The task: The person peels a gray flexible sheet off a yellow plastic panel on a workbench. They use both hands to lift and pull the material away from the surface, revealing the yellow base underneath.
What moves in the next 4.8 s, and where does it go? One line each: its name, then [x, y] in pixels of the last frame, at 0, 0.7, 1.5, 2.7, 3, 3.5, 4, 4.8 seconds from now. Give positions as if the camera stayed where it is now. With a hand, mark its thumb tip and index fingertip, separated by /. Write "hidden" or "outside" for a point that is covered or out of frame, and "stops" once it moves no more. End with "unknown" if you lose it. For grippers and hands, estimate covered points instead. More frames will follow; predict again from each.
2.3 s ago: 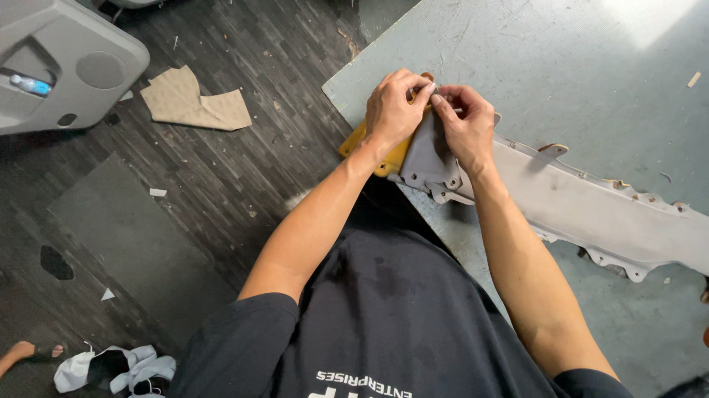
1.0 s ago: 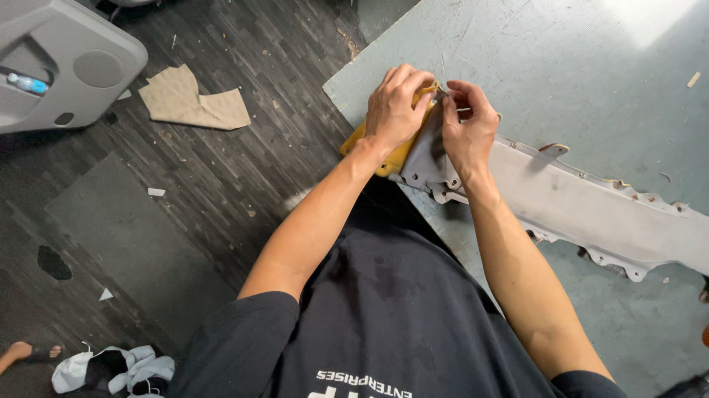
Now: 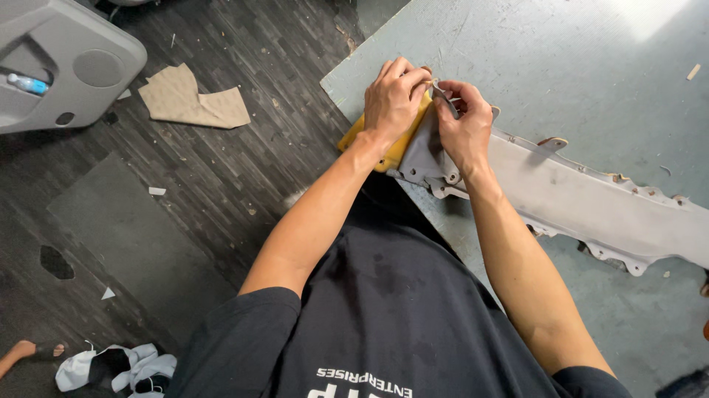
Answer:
gray flexible sheet: [554, 193] [552, 195] [551, 194] [549, 195] [550, 195] [555, 195] [560, 198] [579, 204]
yellow plastic panel: [392, 148] [392, 152] [394, 148] [400, 136] [369, 125] [380, 121] [389, 128] [389, 125]
left hand: [429, 84]/[429, 77] [432, 91]/[430, 84] [429, 79]/[426, 79] [407, 74]/[406, 63] [415, 128]/[430, 109] [423, 143]/[433, 112] [422, 150]/[435, 118] [431, 154]/[440, 121]
right hand: [439, 100]/[442, 86] [441, 91]/[443, 87] [447, 90]/[444, 84] [454, 109]/[462, 96] [438, 138]/[475, 105] [463, 147]/[486, 115] [487, 155]/[505, 132] [504, 160]/[523, 132]

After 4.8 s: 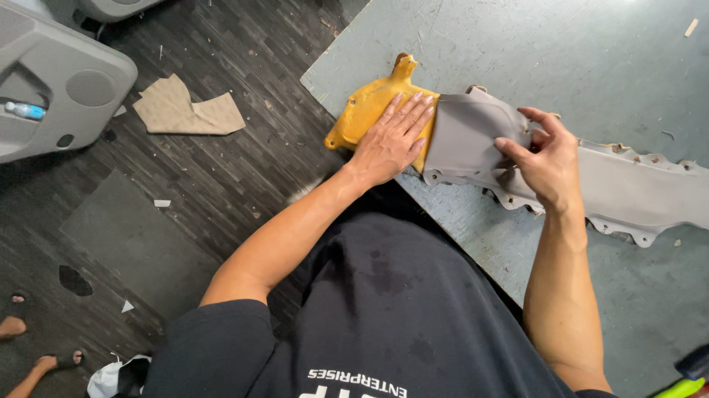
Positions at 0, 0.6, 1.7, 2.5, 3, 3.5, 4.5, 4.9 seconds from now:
gray flexible sheet: [582, 182] [539, 158] [560, 164] [553, 165] [554, 167] [560, 165] [581, 183] [574, 181]
left hand: [423, 142]/[430, 106] [431, 161]/[427, 106] [428, 166]/[441, 133] [429, 166]/[434, 130] [428, 167]/[440, 133] [430, 166]/[441, 132] [443, 145]/[455, 121] [442, 146]/[458, 114]
right hand: [498, 142]/[518, 110] [535, 154]/[560, 123] [517, 188]/[531, 159] [537, 177]/[549, 150] [533, 193]/[553, 159] [593, 163]/[615, 136] [470, 122]/[473, 121] [471, 117]/[474, 112]

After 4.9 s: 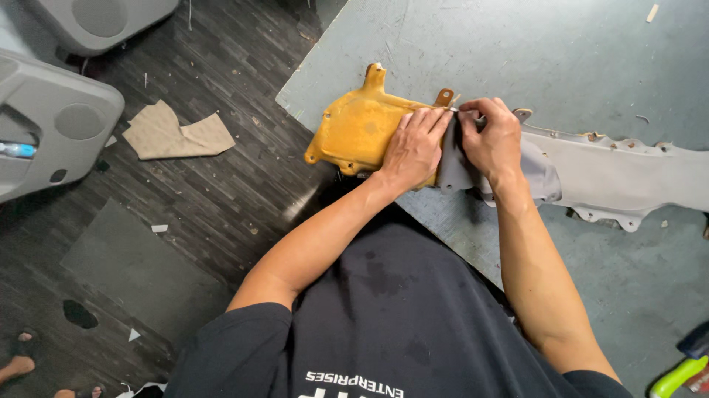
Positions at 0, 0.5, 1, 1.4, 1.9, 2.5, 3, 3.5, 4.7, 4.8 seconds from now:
gray flexible sheet: [571, 168] [605, 180] [562, 179] [615, 184] [583, 175] [583, 175] [583, 175] [601, 186] [677, 211] outside
yellow plastic panel: [372, 130] [372, 133] [377, 134] [384, 133] [377, 135] [380, 136] [369, 129] [377, 136] [380, 144] [381, 145]
left hand: [436, 144]/[450, 110] [442, 145]/[447, 118] [442, 156]/[444, 122] [419, 171]/[429, 139] [427, 186]/[418, 147] [376, 159]/[363, 121] [430, 163]/[435, 142] [433, 169]/[440, 153] [432, 178]/[443, 152] [433, 180]/[447, 154]
right hand: [462, 112]/[465, 107] [511, 157]/[522, 133] [547, 105]/[559, 79] [549, 151]/[566, 132] [526, 161]/[539, 140] [515, 166]/[525, 147] [514, 198]/[524, 188] [494, 181]/[532, 161] [516, 170]/[548, 151] [527, 159]/[564, 141]

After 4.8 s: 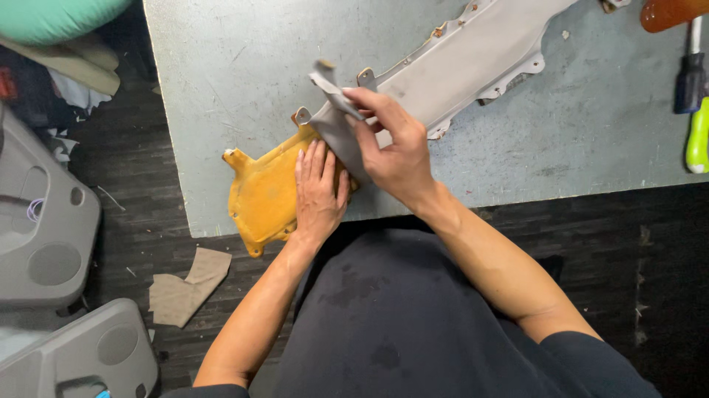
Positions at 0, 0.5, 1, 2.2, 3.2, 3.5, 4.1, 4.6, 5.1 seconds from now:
gray flexible sheet: [449, 73] [449, 67] [440, 76] [430, 78] [435, 75] [439, 69] [429, 75] [434, 70] [440, 69]
yellow plastic panel: [279, 190] [275, 185] [278, 176] [286, 177] [289, 177] [292, 176] [285, 176] [285, 172] [285, 169]
left hand: [345, 173]/[332, 146] [346, 175]/[333, 159] [345, 175]/[339, 158] [352, 193]/[354, 170] [371, 185]/[369, 158] [372, 191]/[370, 163] [375, 184]/[370, 155] [370, 185]/[370, 153] [372, 160]/[371, 145]
right hand: [351, 117]/[349, 86] [371, 55]/[382, 25] [380, 174]/[380, 174] [373, 163]/[382, 169] [400, 118]/[404, 116] [401, 103]/[403, 99] [373, 149]/[387, 135] [384, 134]/[392, 132] [399, 132]/[401, 128]

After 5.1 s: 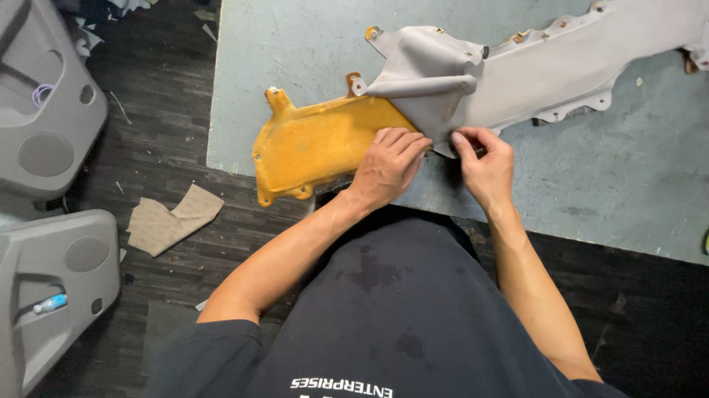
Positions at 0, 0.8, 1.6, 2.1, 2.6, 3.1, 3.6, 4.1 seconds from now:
gray flexible sheet: [534, 80] [514, 77] [505, 83] [501, 85] [563, 77] [558, 56] [552, 55] [523, 68]
yellow plastic panel: [328, 140] [313, 146] [302, 153] [297, 156] [336, 143] [342, 132] [330, 135] [322, 140]
left hand: [420, 154]/[425, 139] [366, 120]/[359, 98] [350, 94]/[344, 91] [341, 98]/[336, 86] [448, 144]/[458, 135] [448, 132]/[452, 128] [438, 139]/[436, 122] [403, 125]/[408, 94]
right hand: [453, 134]/[455, 129] [431, 61]/[450, 43] [360, 93]/[358, 84] [384, 71]/[384, 49] [564, 124]/[582, 106] [519, 128]/[543, 97] [511, 107]/[518, 72] [570, 50]/[593, 24]

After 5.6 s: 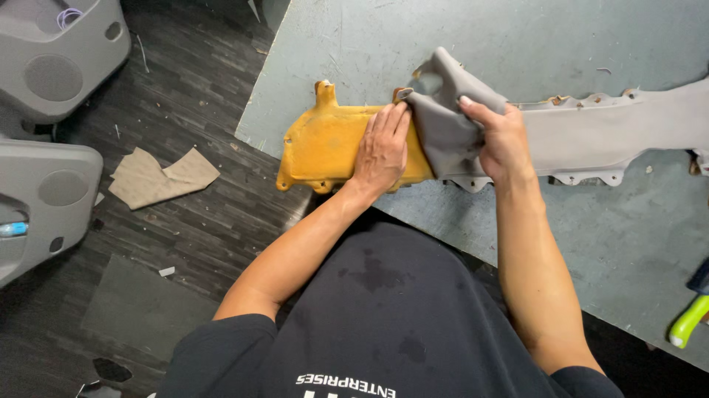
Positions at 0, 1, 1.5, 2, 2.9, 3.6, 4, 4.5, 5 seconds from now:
left hand: [401, 135]/[405, 108] [405, 104]/[403, 100] [405, 101]/[402, 99] [404, 106]/[405, 97] [404, 100]/[403, 98] [400, 100]/[401, 99] [407, 107]/[404, 98] stops
right hand: [467, 100]/[467, 89] [420, 111]/[419, 98] [420, 98]/[424, 93] [421, 95]/[421, 95] [421, 96]/[421, 96] [419, 98]/[423, 97] [423, 94]/[428, 90] [415, 107]/[415, 102] [417, 106]/[418, 99]

